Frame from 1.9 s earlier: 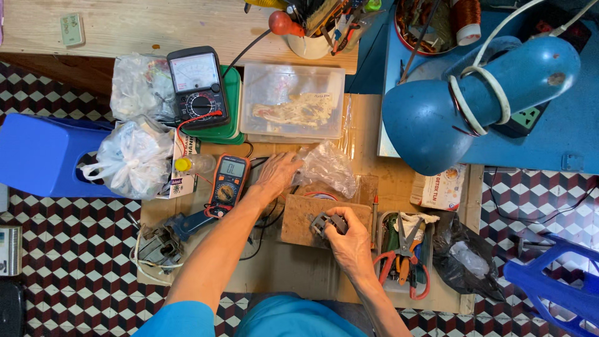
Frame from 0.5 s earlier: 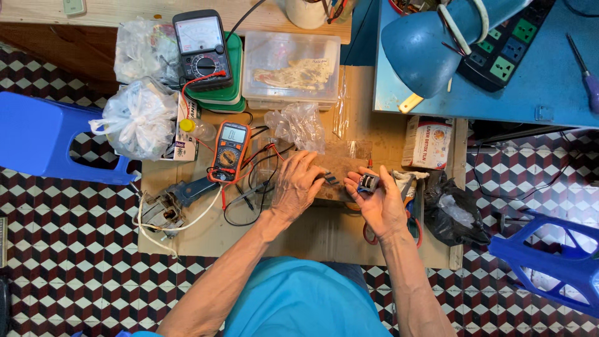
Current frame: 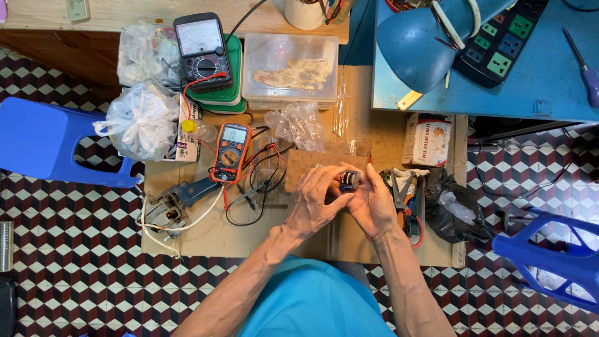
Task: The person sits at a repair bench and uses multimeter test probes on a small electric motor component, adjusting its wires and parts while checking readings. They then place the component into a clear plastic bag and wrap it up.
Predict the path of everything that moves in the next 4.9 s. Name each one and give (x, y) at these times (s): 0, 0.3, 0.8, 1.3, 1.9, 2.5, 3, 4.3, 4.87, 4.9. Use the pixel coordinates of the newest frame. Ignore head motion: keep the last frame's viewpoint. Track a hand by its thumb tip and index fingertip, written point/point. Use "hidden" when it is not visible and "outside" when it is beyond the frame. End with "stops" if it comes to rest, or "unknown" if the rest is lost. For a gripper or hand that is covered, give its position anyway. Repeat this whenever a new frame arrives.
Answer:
small motor component with blue wires: (348, 181) (341, 182) (334, 176) (352, 176) (349, 185) hidden hidden (348, 175) stops
clear crumpled plastic bag: (298, 125) (298, 125) (298, 125) (298, 125) (306, 124) (287, 103) (281, 154) (334, 110) (272, 70) (274, 69)
left hand: (348, 197)/(343, 167) (344, 194)/(342, 168) (339, 188)/(335, 162) (278, 142)/(275, 136) (298, 124)/(290, 129) (279, 126)/(280, 104) (276, 150)/(274, 148) (290, 133)/(268, 69) (281, 132)/(263, 100) (280, 137)/(266, 111)
right hand: (372, 165)/(342, 165) (370, 164)/(336, 166) (357, 172)/(343, 171) (345, 178)/(357, 163) (342, 193)/(365, 164) (307, 161)/(339, 120) (337, 162)/(335, 151) (391, 167)/(407, 131) (366, 154)/(368, 141) (371, 158)/(372, 147)

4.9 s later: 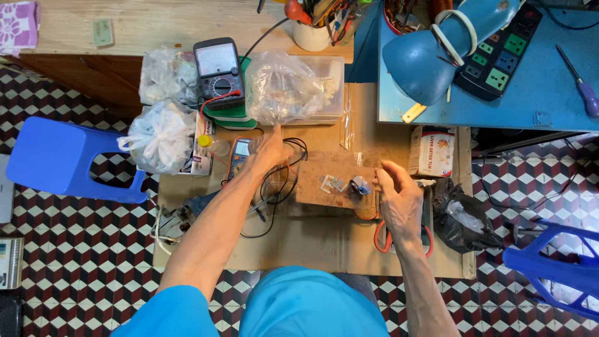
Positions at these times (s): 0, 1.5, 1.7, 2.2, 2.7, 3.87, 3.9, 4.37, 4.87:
small motor component with blue wires: (359, 187) (359, 187) (359, 187) (359, 187) (358, 189) (383, 182) (384, 181) (370, 171) (332, 161)
clear crumpled plastic bag: (285, 89) (303, 153) (306, 144) (313, 138) (313, 138) (313, 138) (313, 138) (313, 138) (340, 107)
left hand: (289, 152)/(275, 128) (308, 168)/(302, 155) (299, 163)/(299, 150) (332, 200)/(314, 166) (321, 193)/(309, 163) (325, 165)/(309, 157) (321, 164)/(305, 156) (359, 187)/(355, 156) (344, 174)/(337, 158)
right hand: (379, 170)/(380, 160) (389, 208)/(388, 200) (383, 207)/(383, 198) (386, 206)/(384, 199) (350, 199)/(364, 179) (386, 189)/(385, 180) (385, 189)/(386, 179) (381, 180)/(367, 175) (380, 173)/(384, 165)

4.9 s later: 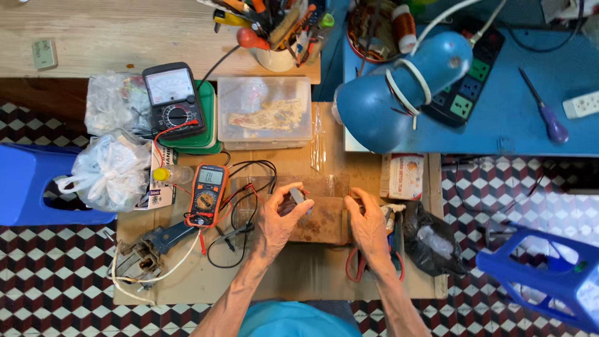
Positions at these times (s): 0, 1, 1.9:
clear crumpled plastic bag: (308, 132) (349, 81) (249, 166)
left hand: (310, 206)/(304, 187) (317, 226)/(307, 209) (239, 145)/(237, 156)
right hand: (350, 199)/(354, 189) (350, 60)/(354, 62) (287, 190)/(284, 183)

